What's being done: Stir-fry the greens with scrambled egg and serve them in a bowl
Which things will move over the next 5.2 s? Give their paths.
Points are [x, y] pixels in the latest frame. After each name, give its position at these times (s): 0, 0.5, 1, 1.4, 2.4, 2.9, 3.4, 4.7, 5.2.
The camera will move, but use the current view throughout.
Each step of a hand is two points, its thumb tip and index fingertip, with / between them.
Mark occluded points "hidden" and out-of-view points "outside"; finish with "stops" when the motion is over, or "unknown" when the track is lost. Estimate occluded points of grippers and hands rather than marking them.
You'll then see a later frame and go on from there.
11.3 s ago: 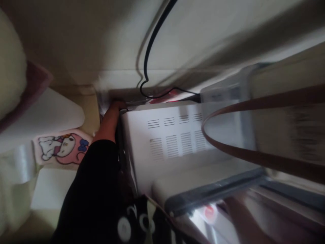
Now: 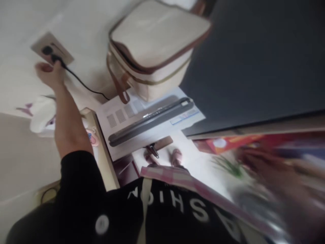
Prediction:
black power cord with plug: [76, 77] [114, 110] stops
white microwave timer knob: hidden hidden [192, 134] [192, 134] [184, 127] [187, 129] [190, 130] hidden [186, 129]

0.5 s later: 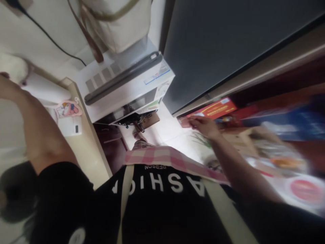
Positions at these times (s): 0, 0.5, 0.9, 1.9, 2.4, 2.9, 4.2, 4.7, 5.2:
right hand: [188, 120]/[188, 120] [172, 124]/[171, 127] [161, 100]/[159, 102] [159, 91]/[155, 95] unknown

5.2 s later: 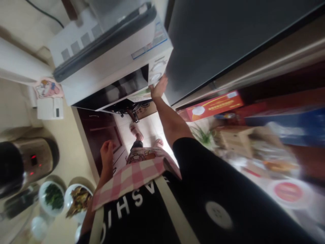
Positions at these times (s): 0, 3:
left hand: [112, 141]/[112, 142] [115, 113]/[116, 112]
right hand: [150, 85]/[162, 75] [143, 114]/[145, 111]

